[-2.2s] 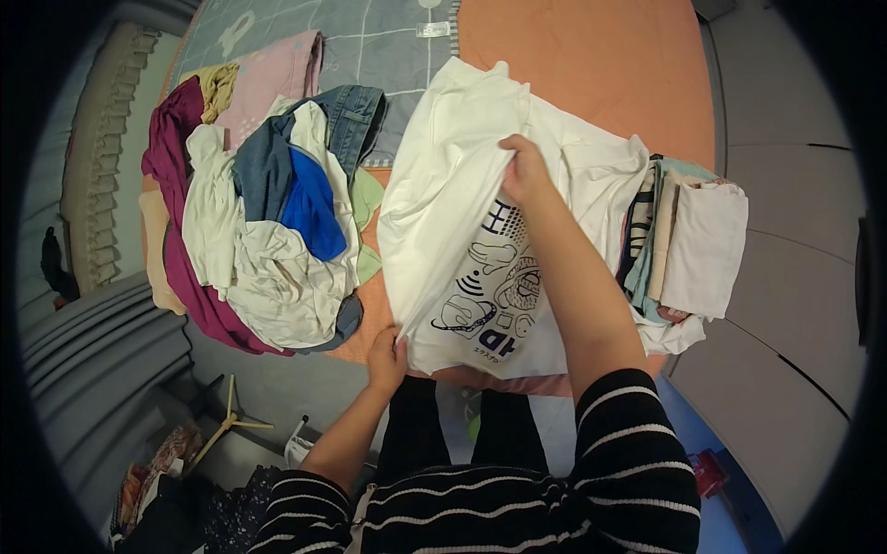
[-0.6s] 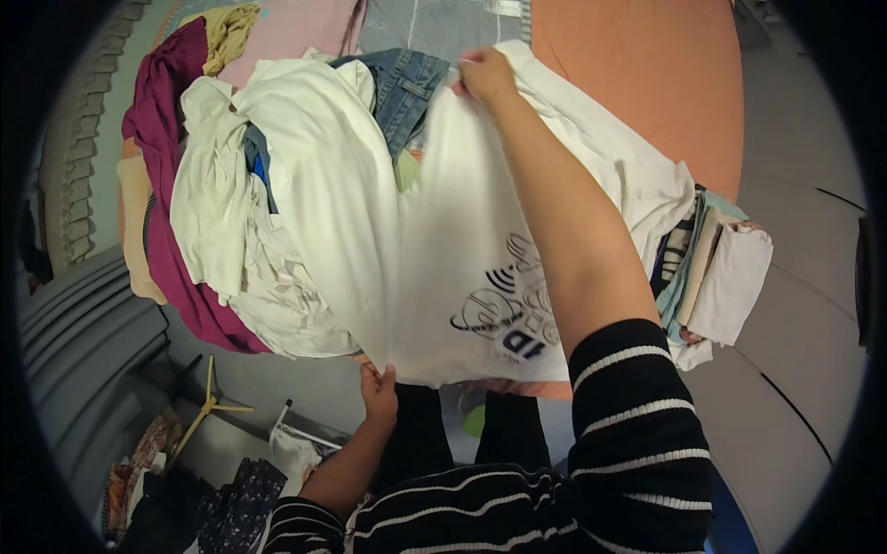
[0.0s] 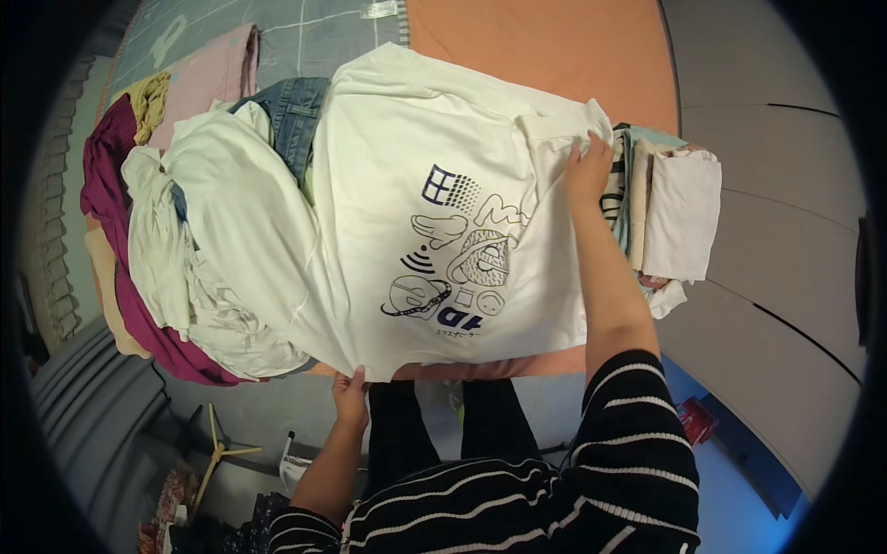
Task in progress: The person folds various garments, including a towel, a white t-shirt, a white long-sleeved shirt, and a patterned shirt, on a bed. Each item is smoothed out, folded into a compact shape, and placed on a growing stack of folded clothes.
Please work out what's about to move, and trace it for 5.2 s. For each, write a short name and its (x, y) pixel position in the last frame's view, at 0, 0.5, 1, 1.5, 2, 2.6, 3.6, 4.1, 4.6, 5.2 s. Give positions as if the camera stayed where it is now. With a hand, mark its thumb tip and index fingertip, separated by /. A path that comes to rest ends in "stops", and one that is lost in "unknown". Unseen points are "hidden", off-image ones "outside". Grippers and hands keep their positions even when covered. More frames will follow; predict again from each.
white long-sleeved shirt with graphic print: (450, 222) (452, 216) (455, 215) (456, 223) (463, 231) (485, 235) (454, 218) (449, 213) (445, 211) (441, 212)
left hand: (360, 368)/(355, 359) (351, 362)/(347, 354) (352, 357)/(352, 350) (351, 360)/(352, 354) (351, 363)/(352, 369) (555, 370)/(555, 338) (475, 324)/(483, 323) (486, 344)/(483, 337) (478, 350)/(477, 344) (481, 354)/(476, 352)
right hand: (572, 147)/(589, 131) (570, 128)/(563, 102) (585, 121)/(584, 106) (555, 306)/(558, 292) (642, 308)/(652, 313) (740, 371)/(718, 374) (521, 58)/(518, 69) (588, 143)/(599, 140) (538, 84)/(547, 87) (466, 93)/(467, 93)

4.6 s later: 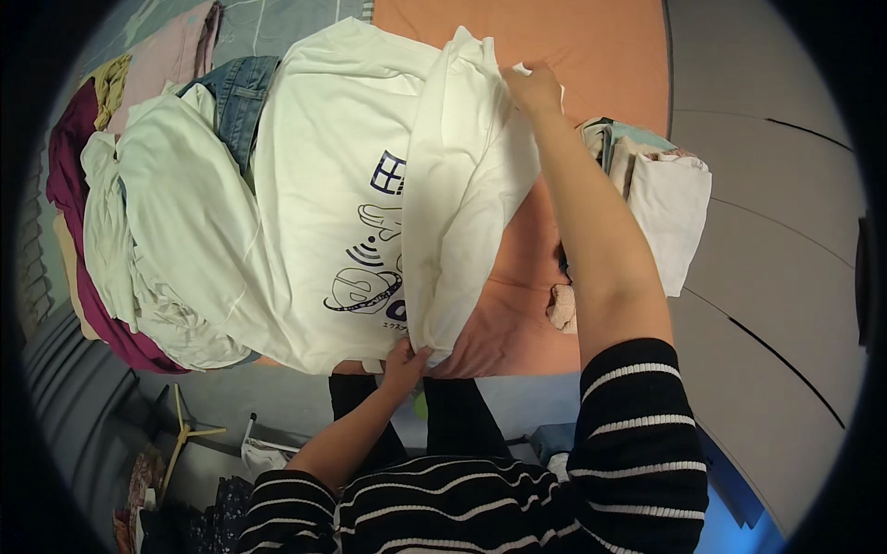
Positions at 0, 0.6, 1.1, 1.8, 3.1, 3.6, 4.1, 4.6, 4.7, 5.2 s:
white long-sleeved shirt with graphic print: (395, 201) (393, 201) (397, 206) (393, 201) (390, 198) (387, 190) (358, 197) (443, 198) (440, 197) (425, 216)
left hand: (428, 349)/(427, 342) (430, 353)/(425, 350) (411, 370)/(402, 374) (428, 334)/(417, 326) (417, 360)/(413, 357) (307, 342)/(295, 338) (321, 366)/(312, 357) (387, 376)/(389, 372) (385, 372)/(386, 368) (373, 376)/(372, 373)
right hand: (509, 67)/(520, 71) (425, 74)/(428, 73) (580, 110)/(571, 95) (500, 109)/(536, 95) (423, 299)/(429, 262) (161, 244)/(164, 189) (311, 52)/(289, 58) (544, 195)/(542, 194) (549, 179)/(568, 181) (350, 59)/(372, 47)

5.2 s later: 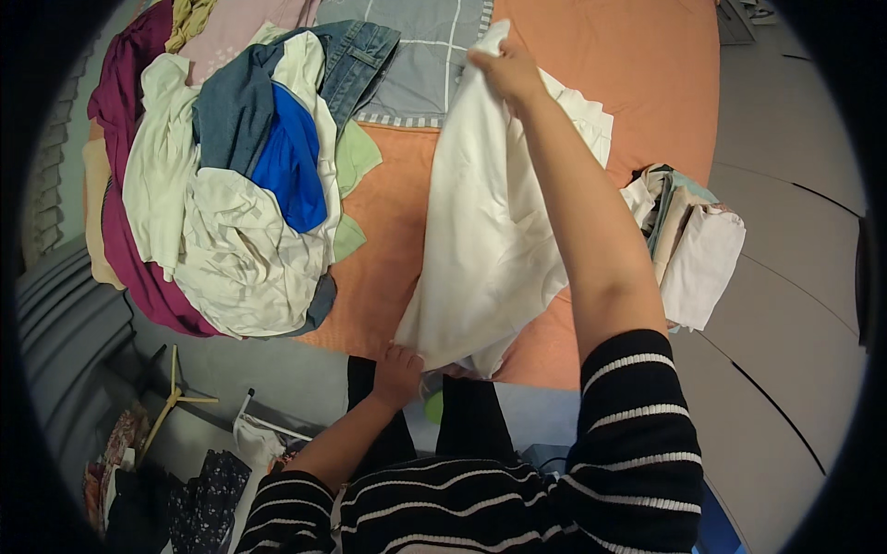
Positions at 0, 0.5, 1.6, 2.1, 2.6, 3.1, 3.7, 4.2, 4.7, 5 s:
left hand: (419, 368)/(419, 365) (396, 368)/(398, 368) (467, 373)/(475, 363) (446, 340)/(444, 336) (429, 345)/(418, 339) (407, 338)/(408, 334) (374, 343)/(373, 352) (436, 356)/(417, 340) (437, 353)/(431, 352) (437, 355)/(431, 356)
right hand: (478, 56)/(492, 51) (575, 117)/(589, 118) (711, 239)/(704, 235) (548, 166)/(569, 156) (566, 182)/(579, 163) (491, 373)/(491, 359) (474, 389)/(478, 390) (464, 382)/(474, 379) (468, 358)/(480, 354) (468, 355)/(473, 355)

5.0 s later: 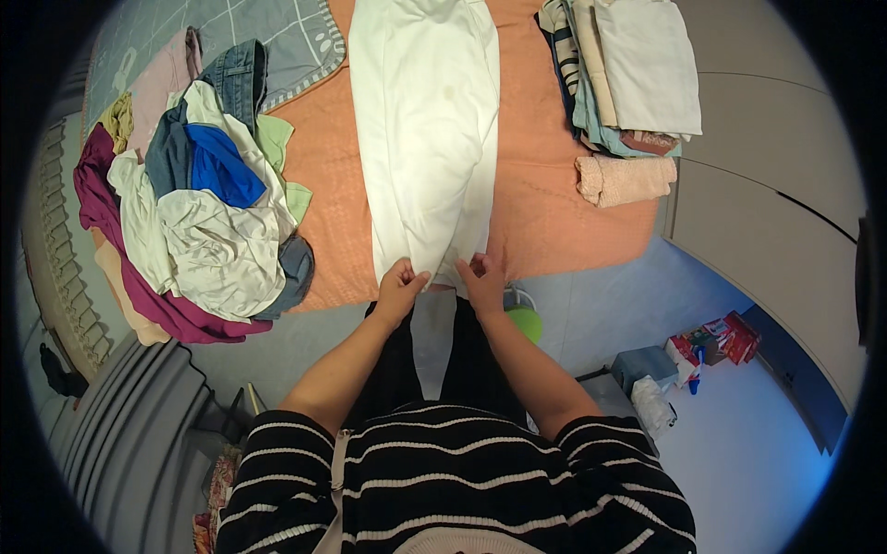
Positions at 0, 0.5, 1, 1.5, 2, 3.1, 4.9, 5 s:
white long-sleeved shirt with graphic print: (430, 141) (428, 146) (429, 148) (433, 112) (432, 102) (449, 171) (695, 59) (673, 57)
left hand: (428, 272)/(423, 275) (382, 287)/(380, 274) (381, 293)/(407, 268) (353, 147)/(364, 153) (381, 149)/(364, 145) (355, 200)/(382, 207) outside outside
right hand: (462, 262)/(471, 261) (506, 281)/(511, 270) (490, 271)/(470, 261) (504, 137)/(499, 142) (489, 130)/(499, 122) (543, 205)/(517, 208) (694, 132)/(693, 124) (678, 120)/(683, 118)

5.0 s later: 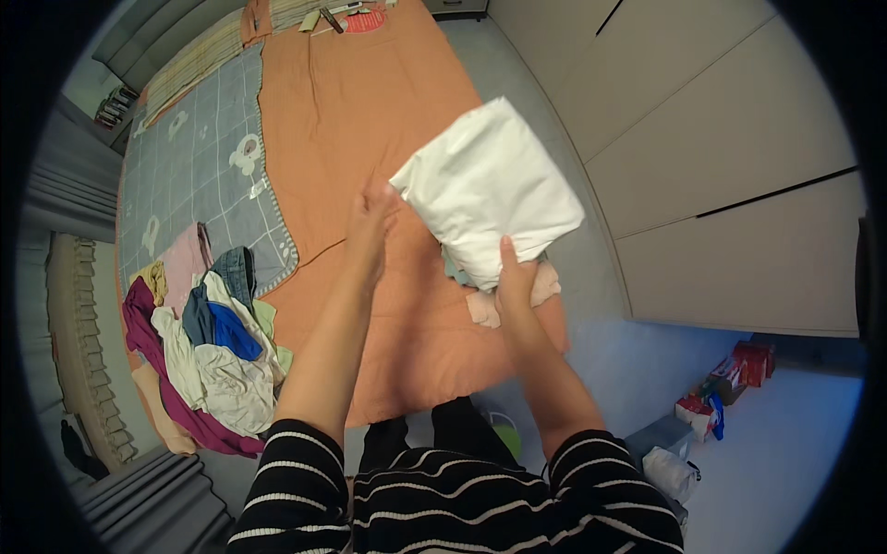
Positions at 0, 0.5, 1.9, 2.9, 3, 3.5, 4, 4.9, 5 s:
white long-sleeved shirt with graphic print: (489, 190) (477, 206) (484, 204) stops
white shirt with tan notched collar: (179, 356) (179, 356) (179, 356) (250, 378) (270, 400) (259, 354) (316, 366) (313, 397) (325, 388)
left hand: (391, 194)/(373, 187) (410, 354)/(394, 340) (247, 360)/(231, 357) (212, 387)/(240, 373) (204, 379)/(232, 355) (312, 417)/(304, 391) (222, 384)/(216, 371) (276, 380)/(267, 357) (278, 381)/(265, 376)
right hand: (500, 242)/(517, 233) (501, 247)/(530, 235) (324, 411)/(315, 379) (262, 432)/(240, 406) (286, 462)/(259, 443) (303, 403)/(309, 354) (346, 307)/(331, 292) (325, 361)/(294, 339) (355, 348)/(346, 325)

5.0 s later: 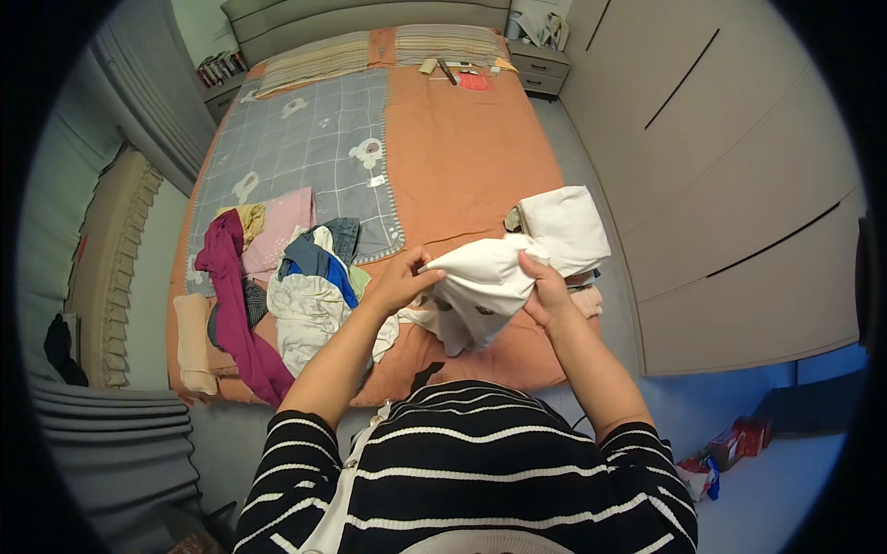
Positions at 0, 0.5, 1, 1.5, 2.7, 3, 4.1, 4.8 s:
white shirt with tan notched collar: (478, 288) (458, 312) (483, 262) (456, 268) (445, 308) (439, 322) stops
left hand: (446, 273)/(431, 271) (468, 287)/(458, 272) (410, 265)/(409, 254) (360, 208)/(339, 213) (396, 231)/(387, 220) (395, 322)/(383, 312) (449, 338)/(448, 316) (459, 371)/(465, 346)
right hand: (521, 254)/(507, 248) (469, 292)/(463, 270) (576, 187)/(573, 178) (558, 218)/(558, 212) (480, 223)/(487, 214) (503, 310)/(510, 304) (464, 286)/(466, 286) (543, 409)/(545, 402)

